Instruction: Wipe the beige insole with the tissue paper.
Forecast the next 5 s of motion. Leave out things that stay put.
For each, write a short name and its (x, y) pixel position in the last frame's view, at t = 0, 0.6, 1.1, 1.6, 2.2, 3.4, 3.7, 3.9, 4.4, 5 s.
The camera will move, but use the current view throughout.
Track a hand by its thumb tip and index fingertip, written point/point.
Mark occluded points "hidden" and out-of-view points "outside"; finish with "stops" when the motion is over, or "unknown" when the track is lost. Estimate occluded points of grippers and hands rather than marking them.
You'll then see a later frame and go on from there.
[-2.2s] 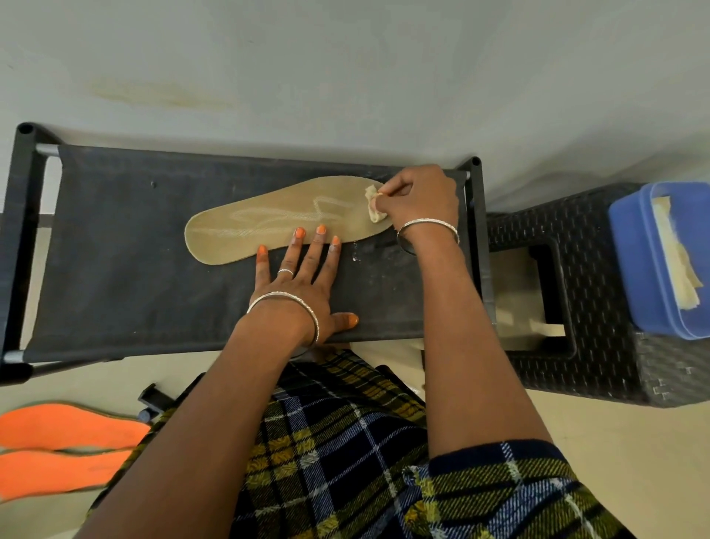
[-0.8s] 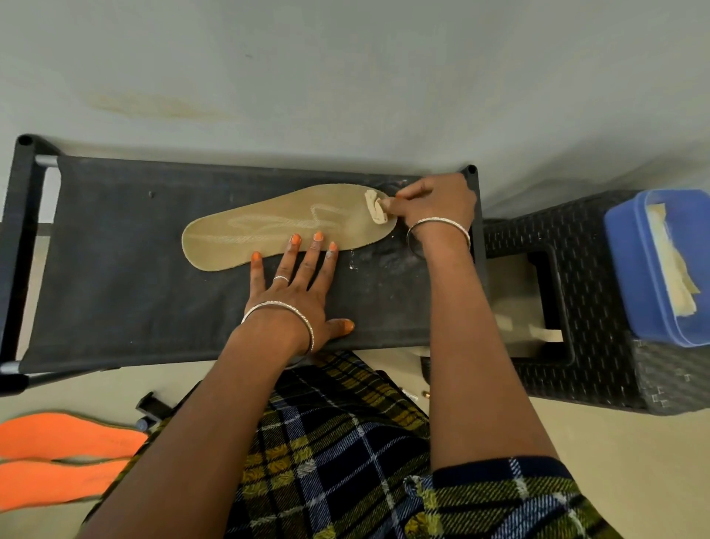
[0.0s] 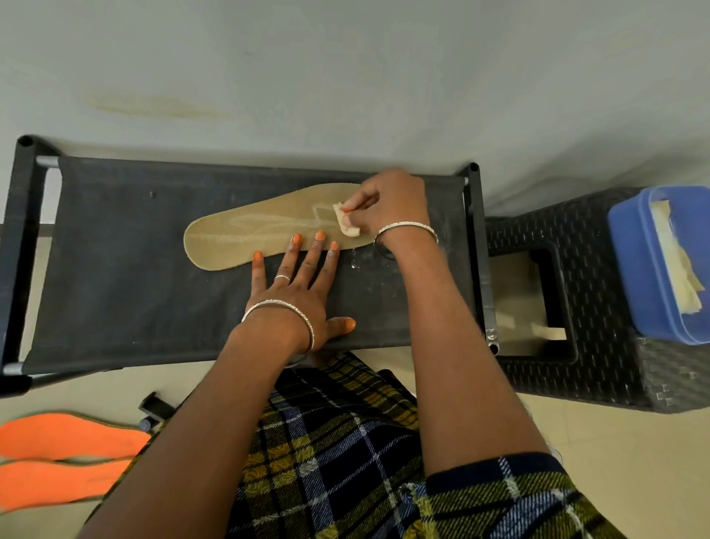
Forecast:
crumpled tissue paper: (346, 220) (348, 218) (361, 217) (358, 219) (365, 214) (378, 196) (358, 213) (376, 204) (362, 208) (347, 202)
left hand: (352, 317)/(334, 242) (351, 317)/(333, 243) (351, 317)/(333, 242) (351, 317)/(333, 241) (351, 316)/(335, 239) (351, 314)/(334, 238) (348, 318)/(333, 241) (343, 319)/(327, 244) (341, 316)/(323, 242) (350, 297)/(327, 233)
right hand: (344, 220)/(343, 211) (343, 234)/(342, 214) (353, 228)/(354, 204) (353, 229)/(357, 212) (359, 224)/(364, 208) (376, 200)/(377, 190) (354, 220)/(356, 206) (373, 211)/(374, 199) (357, 215)/(358, 204) (344, 207)/(347, 195)

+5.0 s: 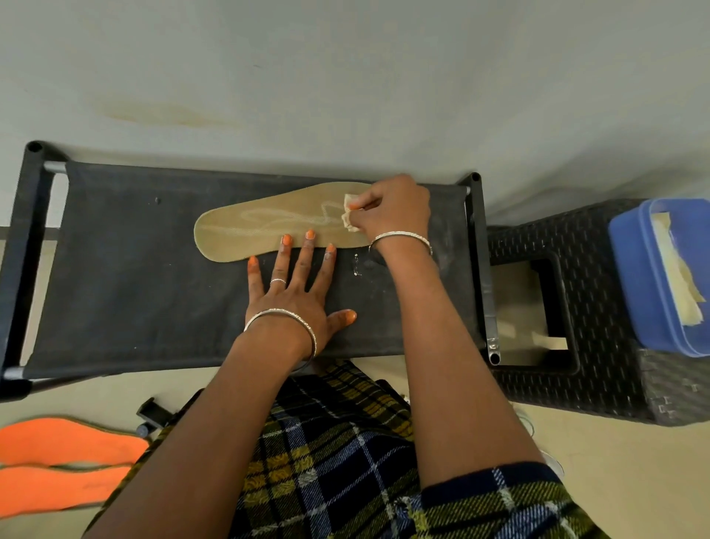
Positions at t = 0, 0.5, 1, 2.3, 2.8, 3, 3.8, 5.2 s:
crumpled tissue paper: (351, 212) (361, 199) (367, 189) (344, 197) (350, 204) (361, 222) (373, 207) (385, 223)
right hand: (348, 217)/(351, 205) (360, 203)/(361, 194) (361, 197)/(372, 183) (343, 202)/(345, 197) (352, 213)/(351, 205) (362, 228)/(362, 218) (377, 211)/(375, 201) (385, 223)/(386, 216)

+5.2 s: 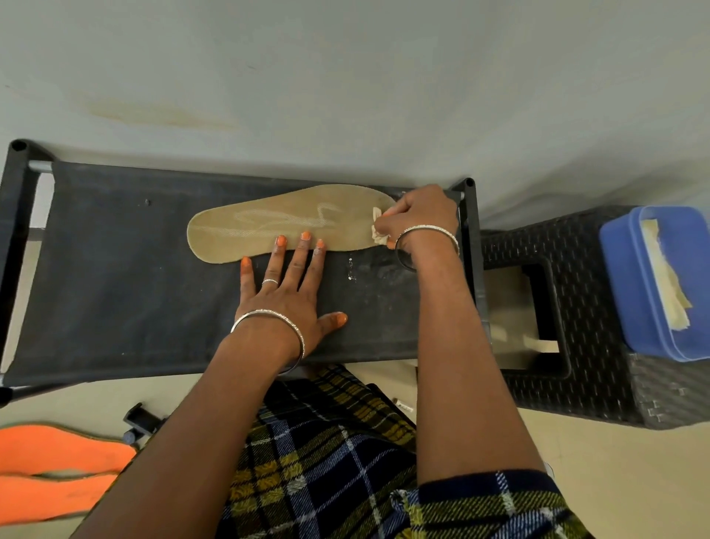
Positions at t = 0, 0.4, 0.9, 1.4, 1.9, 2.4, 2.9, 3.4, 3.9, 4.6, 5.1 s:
crumpled tissue paper: (378, 226) (375, 230) (352, 209) (347, 212) (334, 223) (327, 230) (367, 230) (357, 217) (356, 206) (348, 195) (348, 194)
right hand: (378, 226)/(380, 220) (372, 235)/(374, 225) (357, 214)/(352, 206) (350, 219)/(344, 210) (336, 223)/(334, 214) (336, 237)/(331, 228) (369, 227)/(366, 223) (361, 219)/(355, 212) (362, 211)/(355, 200) (353, 198)/(352, 192) (352, 198)/(354, 188)

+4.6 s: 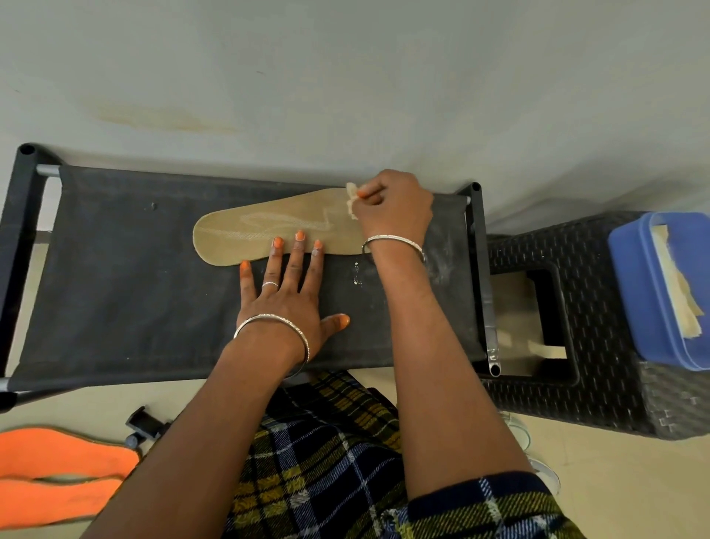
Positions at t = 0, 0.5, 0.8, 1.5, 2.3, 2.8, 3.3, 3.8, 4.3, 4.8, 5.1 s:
crumpled tissue paper: (353, 200) (353, 199) (340, 200) (359, 193) (336, 209) (347, 230) (353, 239) (333, 210) (331, 201) (334, 205) (351, 230)
right hand: (358, 203)/(357, 197) (357, 203)/(359, 193) (346, 204)/(345, 194) (360, 192)/(365, 193) (334, 216)/(338, 210) (353, 237)/(350, 230) (346, 241)/(358, 230) (336, 212)/(334, 206) (332, 202)/(332, 198) (331, 206)/(333, 203) (351, 240)/(353, 228)

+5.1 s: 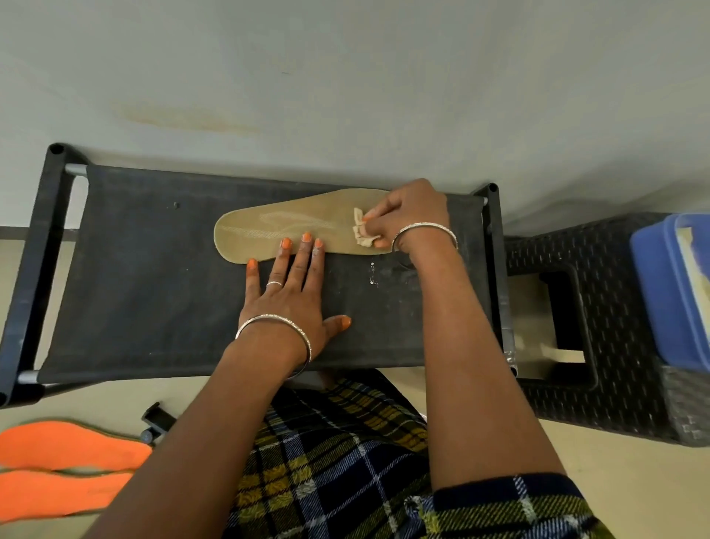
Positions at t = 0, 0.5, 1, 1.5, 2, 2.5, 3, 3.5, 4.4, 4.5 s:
crumpled tissue paper: (362, 227) (370, 224) (397, 251) (357, 227) (350, 219) (330, 219) (336, 219) (370, 233) (348, 215) (375, 198)
left hand: (349, 311)/(318, 237) (336, 316)/(306, 245) (336, 307)/(287, 248) (348, 308)/(309, 238) stops
right hand: (361, 237)/(364, 225) (376, 220)/(382, 213) (408, 257)/(399, 241) (354, 235)/(353, 229) (349, 224)/(348, 215) (328, 222)/(328, 215) (333, 224)/(336, 217) (369, 230)/(371, 227) (347, 212)/(350, 212) (378, 195)/(378, 199)

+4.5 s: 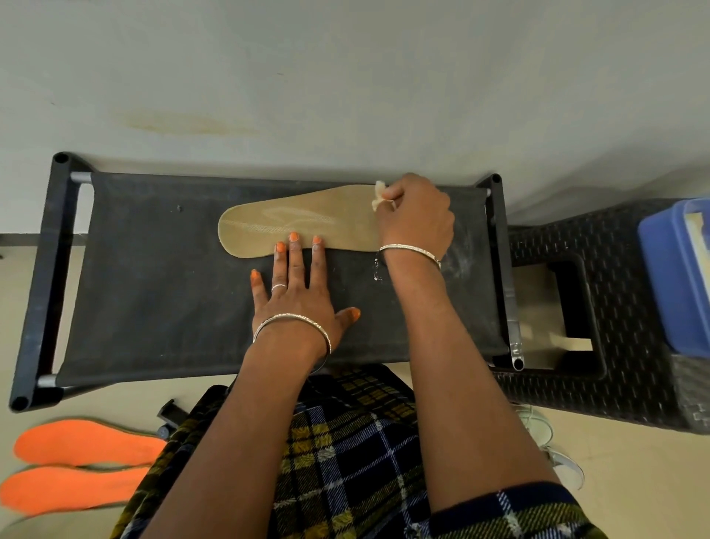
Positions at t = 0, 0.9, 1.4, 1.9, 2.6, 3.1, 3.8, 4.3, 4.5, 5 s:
crumpled tissue paper: (380, 196) (348, 195) (344, 190) (356, 186) (338, 210) (341, 213) (335, 209) (341, 213) (341, 210) (324, 211)
right hand: (383, 193)/(384, 196) (349, 193)/(352, 194) (345, 186)/(348, 188) (360, 185)/(363, 184) (343, 210)/(341, 211) (350, 211)/(342, 211) (340, 210)/(334, 204) (337, 211)/(340, 205) (344, 205)/(344, 200) (328, 215)/(326, 203)

